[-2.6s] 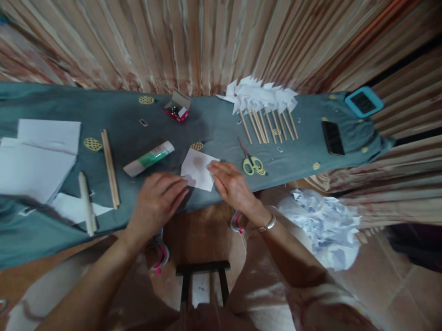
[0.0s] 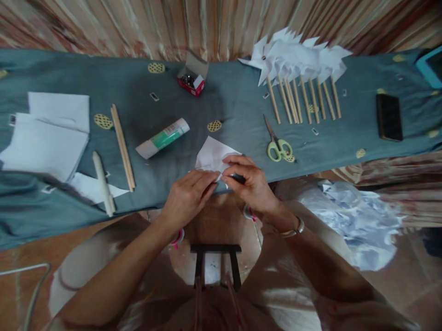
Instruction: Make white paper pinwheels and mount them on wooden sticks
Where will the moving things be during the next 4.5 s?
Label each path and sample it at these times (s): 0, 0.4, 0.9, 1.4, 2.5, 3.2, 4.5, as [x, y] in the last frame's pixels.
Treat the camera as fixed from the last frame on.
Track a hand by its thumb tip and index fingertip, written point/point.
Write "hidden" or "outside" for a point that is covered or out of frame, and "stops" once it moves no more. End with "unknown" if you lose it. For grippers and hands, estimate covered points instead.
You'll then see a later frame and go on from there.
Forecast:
right hand: [224, 177]/[222, 180] [223, 176]/[222, 180] [223, 174]/[221, 178] [223, 173]/[220, 175] [225, 172]/[218, 172] [227, 174]/[214, 167] [219, 175]/[209, 169]

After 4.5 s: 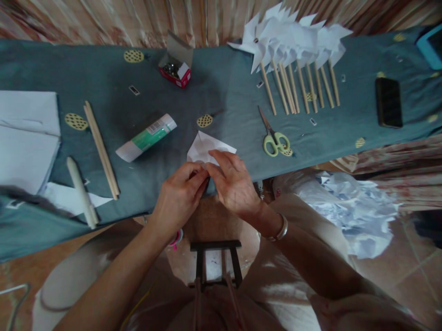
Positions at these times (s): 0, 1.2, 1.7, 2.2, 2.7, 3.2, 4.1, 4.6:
left hand: [206, 179]/[211, 175] [197, 180]/[201, 172] [206, 184]/[206, 179] [206, 189]/[209, 185] [208, 191]/[214, 184] [212, 193]/[216, 186] [211, 191]/[215, 185] [210, 190]/[215, 184]
right hand: [212, 176]/[201, 169] [228, 168]/[216, 156] [229, 173]/[214, 165] [222, 177]/[218, 175] [219, 175]/[217, 178] [219, 173]/[216, 176] stops

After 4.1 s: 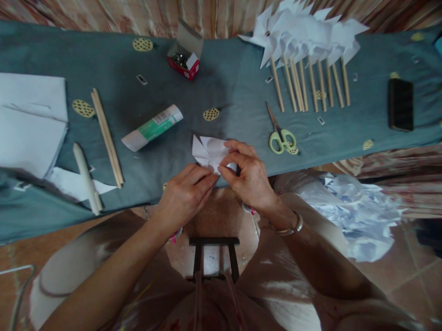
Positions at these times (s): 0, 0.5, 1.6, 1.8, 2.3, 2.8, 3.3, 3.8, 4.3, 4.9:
left hand: [214, 184]/[218, 179] [214, 183]/[218, 178] [214, 182]/[218, 177] [212, 182]/[216, 176] [191, 163]/[198, 161] [213, 179]/[215, 173] [209, 178]/[213, 174] [210, 180]/[213, 176] [210, 185]/[216, 181] [209, 186]/[215, 182]
right hand: [221, 167]/[219, 169] [222, 167]/[220, 168] [227, 170]/[214, 165] [240, 161]/[227, 151] [236, 166]/[222, 160] [234, 168]/[221, 163] [228, 173]/[221, 162] [228, 172]/[223, 168] [225, 171]/[222, 171] [230, 167]/[223, 167]

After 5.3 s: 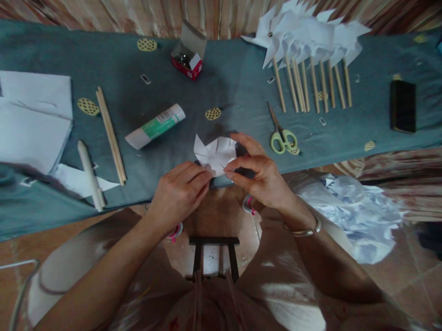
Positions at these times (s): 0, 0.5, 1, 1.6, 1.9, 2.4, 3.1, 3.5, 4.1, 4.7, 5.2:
left hand: [208, 181]/[211, 179] [213, 183]/[219, 175] [211, 183]/[218, 177] [211, 181]/[217, 177] [210, 181]/[216, 176] [210, 181]/[216, 176] [211, 181]/[217, 176] [211, 181]/[216, 176] [213, 181]/[217, 176] [205, 176]/[212, 173] [198, 168]/[205, 165]
right hand: [228, 174]/[225, 173] [221, 169]/[219, 169] [219, 167]/[220, 170] [220, 167]/[220, 168] [220, 166]/[220, 168] [220, 167]/[218, 166] [218, 167]/[214, 163] [219, 167]/[215, 169] [219, 171]/[211, 171] [246, 157]/[230, 145] [239, 156]/[230, 146]

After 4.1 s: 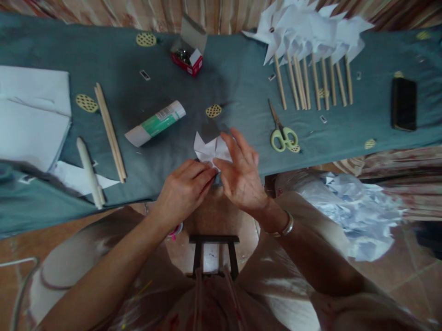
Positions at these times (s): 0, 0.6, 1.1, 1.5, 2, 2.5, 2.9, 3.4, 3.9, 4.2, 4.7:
left hand: [214, 179]/[217, 174] [206, 174]/[213, 170] [198, 166]/[205, 162] [195, 163]/[204, 160] [203, 167]/[208, 160] [212, 175]/[213, 175] [213, 174]/[213, 173] [212, 178]/[216, 172] [211, 175]/[215, 173] stops
right hand: [220, 169]/[212, 169] [247, 154]/[231, 143] [240, 153]/[231, 144] [235, 159]/[227, 156] [232, 164]/[225, 165] [223, 171]/[219, 172] [220, 169]/[217, 170] [217, 164]/[216, 165] [214, 162]/[216, 164] [216, 164]/[214, 164] [216, 166]/[210, 165]

